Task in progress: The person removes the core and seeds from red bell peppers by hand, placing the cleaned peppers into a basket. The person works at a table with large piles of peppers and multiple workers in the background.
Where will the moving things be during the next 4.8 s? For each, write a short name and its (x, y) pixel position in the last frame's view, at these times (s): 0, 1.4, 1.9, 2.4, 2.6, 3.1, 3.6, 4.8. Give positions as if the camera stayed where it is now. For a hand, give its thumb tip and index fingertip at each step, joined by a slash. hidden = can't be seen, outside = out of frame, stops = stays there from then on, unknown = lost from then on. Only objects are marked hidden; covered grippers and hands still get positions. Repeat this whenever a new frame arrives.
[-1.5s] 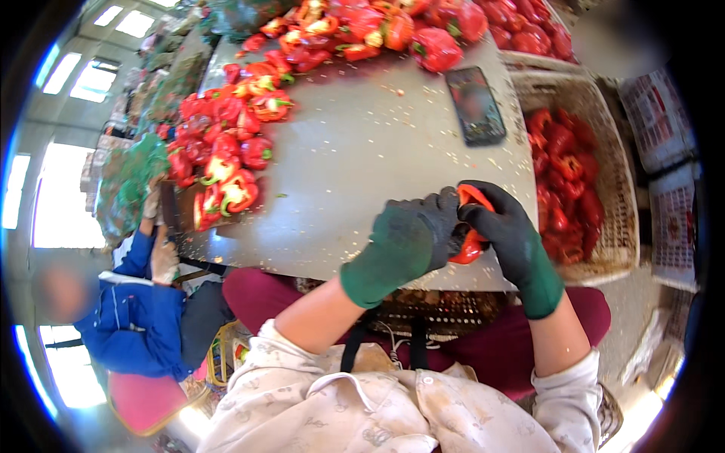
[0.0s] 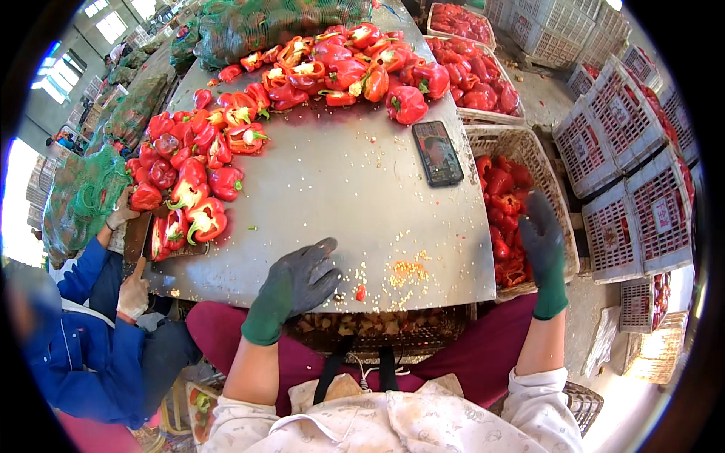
red bell pepper: (407, 104) (341, 171) (336, 164) (336, 164) (336, 164) (336, 164) (336, 164) hidden
left hand: (335, 278)/(333, 250) (247, 224)/(258, 227) (409, 197)/(409, 205) (264, 64)/(251, 62) (249, 68)/(231, 72) (272, 93)/(269, 87) (242, 86)/(234, 83) (269, 124)/(258, 115)
right hand: (521, 217)/(530, 192) (328, 128)/(322, 115) (402, 107)/(393, 87) (406, 105)/(395, 88) (406, 101)/(395, 87) (411, 104)/(402, 93) (418, 103)/(407, 92) (418, 105)/(409, 91)

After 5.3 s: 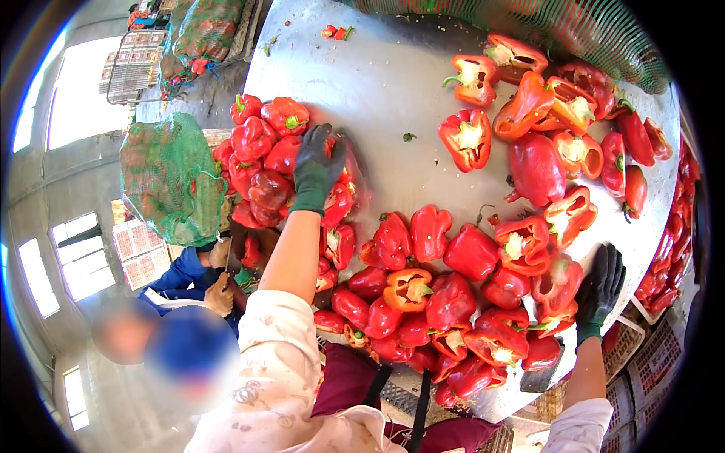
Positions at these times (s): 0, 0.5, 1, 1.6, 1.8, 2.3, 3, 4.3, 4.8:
green mesh sack of peppers: (544, 25) (544, 25) (544, 25) (544, 25) (544, 25) (544, 25) (544, 25) outside outside
large dark red pepper: (537, 169) (537, 169) (537, 169) (542, 218) (532, 216) (532, 216) hidden hidden hidden
left hand: (349, 149)/(332, 129) (425, 275)/(421, 246) (512, 64)/(500, 40) (528, 191)/(535, 159) (648, 176)/(662, 143) (587, 220)/(588, 186) (558, 117)/(555, 108) unknown
right hand: (598, 275)/(605, 247) (591, 278)/(601, 249) stops

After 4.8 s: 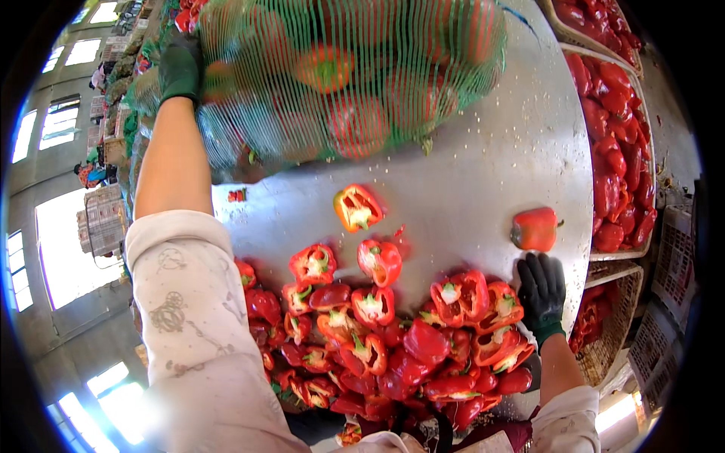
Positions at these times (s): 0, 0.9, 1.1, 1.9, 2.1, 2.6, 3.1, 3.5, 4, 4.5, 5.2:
green mesh sack of peppers: (323, 79) (304, 147) (313, 133) (313, 133) (326, 84) (331, 114) (323, 175) (314, 177) stops
orange-red pepper half with green stem: (534, 229) (534, 229) (534, 229) (534, 229) (534, 229) (534, 229) (534, 229) (534, 229) (532, 266) (394, 439) (435, 441)
left hand: (189, 36)/(186, 40) (184, 183)/(177, 179) (331, 233)/(316, 216) (477, 150)/(475, 84) outside (424, 35)/(402, 25) (477, 111)/(441, 100) (605, 242)/(608, 212) (531, 275)/(538, 261) outside (431, 444)/(421, 447)
right hand: (527, 283)/(524, 262) (526, 283)/(521, 258) (526, 284)/(522, 259) (525, 286)/(524, 261) (522, 287)/(520, 262) (526, 283)/(523, 262) (528, 278)/(523, 258) (528, 275)/(526, 257) (532, 270)/(528, 254) (512, 431)/(513, 410) (432, 452)/(435, 440)

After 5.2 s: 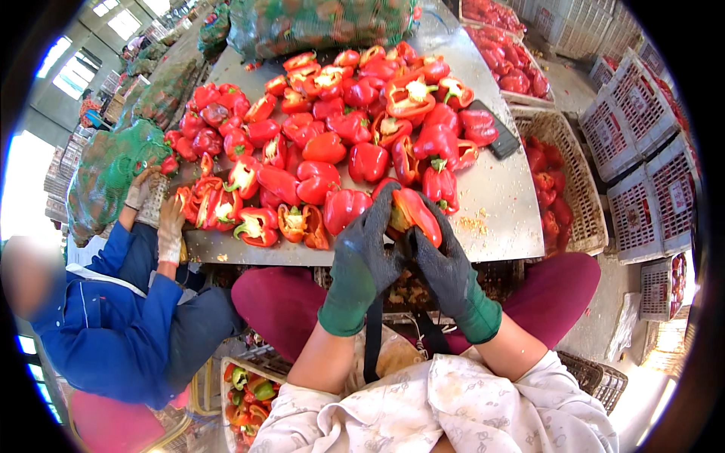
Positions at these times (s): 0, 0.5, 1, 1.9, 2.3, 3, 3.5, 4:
orange-red pepper half with green stem: (415, 217) (416, 209) (415, 249) (386, 303) hidden hidden hidden hidden
orange-red pepper half: (304, 224) (304, 224) (304, 224) (304, 224) (304, 224) (307, 236) (389, 260) (451, 279)
left hand: (408, 235)/(391, 186) (422, 214)/(404, 187) (390, 263)/(387, 238) (372, 306)/(369, 283) (247, 375)/(236, 367) (302, 229)/(298, 218) (392, 261)/(381, 231) (407, 288)/(405, 270)
right hand: (416, 236)/(415, 200) (403, 234)/(428, 177) (447, 249)/(428, 224) (397, 308)/(377, 277) (402, 289)/(392, 272) (422, 294)/(415, 273) (376, 286)/(393, 223) (449, 275)/(436, 267)

